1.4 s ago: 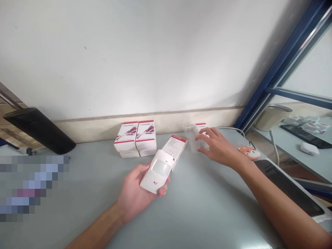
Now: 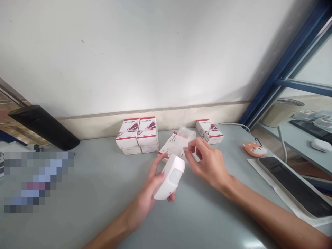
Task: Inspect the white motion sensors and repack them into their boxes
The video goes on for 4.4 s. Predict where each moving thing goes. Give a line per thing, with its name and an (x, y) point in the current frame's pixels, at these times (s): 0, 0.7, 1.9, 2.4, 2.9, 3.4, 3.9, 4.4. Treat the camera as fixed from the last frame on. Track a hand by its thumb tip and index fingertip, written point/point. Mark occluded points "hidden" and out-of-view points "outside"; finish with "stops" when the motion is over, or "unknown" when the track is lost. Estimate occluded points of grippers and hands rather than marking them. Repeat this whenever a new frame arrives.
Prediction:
white motion sensor: (170, 178) (169, 176) (161, 172) (169, 169) (174, 165) (175, 165) (175, 166) (163, 159)
clear plastic bag: (184, 140) (177, 146) (172, 149) (172, 151) (178, 152) (176, 161) (175, 164) (164, 159)
left hand: (162, 170)/(166, 156) (168, 174)/(171, 163) (154, 163)/(163, 165) (160, 163)/(168, 165) (169, 171)/(167, 154) (175, 178)/(170, 159) (178, 182)/(172, 161) (157, 157)/(165, 152)
right hand: (188, 150)/(192, 154) (184, 157)/(190, 157) (180, 173)/(181, 173) (179, 161)/(176, 165) (182, 177)/(177, 161) (182, 180)/(181, 172) (180, 183)/(175, 172) (186, 155)/(190, 162)

